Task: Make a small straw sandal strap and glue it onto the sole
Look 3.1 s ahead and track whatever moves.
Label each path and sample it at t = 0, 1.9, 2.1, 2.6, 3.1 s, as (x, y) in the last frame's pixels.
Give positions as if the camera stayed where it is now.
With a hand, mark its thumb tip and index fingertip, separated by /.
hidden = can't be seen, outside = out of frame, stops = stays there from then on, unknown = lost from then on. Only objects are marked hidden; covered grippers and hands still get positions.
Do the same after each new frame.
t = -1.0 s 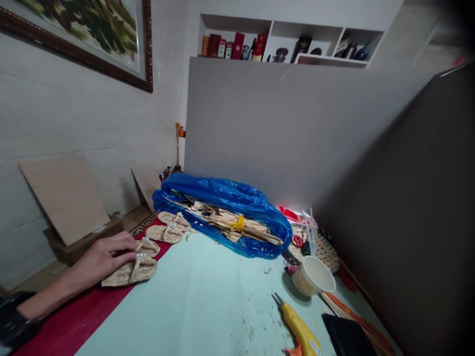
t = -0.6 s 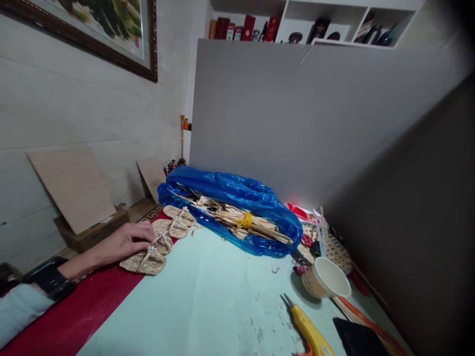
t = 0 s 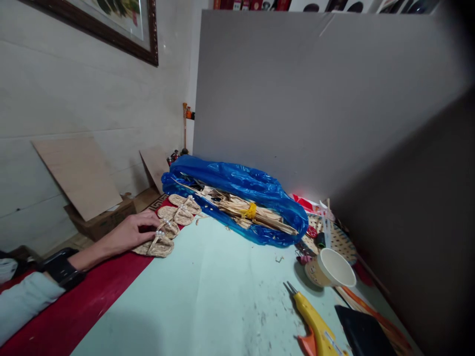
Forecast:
left hand: (161, 234)/(166, 226) (227, 280)/(236, 258) (245, 263)/(251, 246) (247, 301)/(256, 271) outside
right hand: (235, 337)/(231, 309) outside outside outside outside

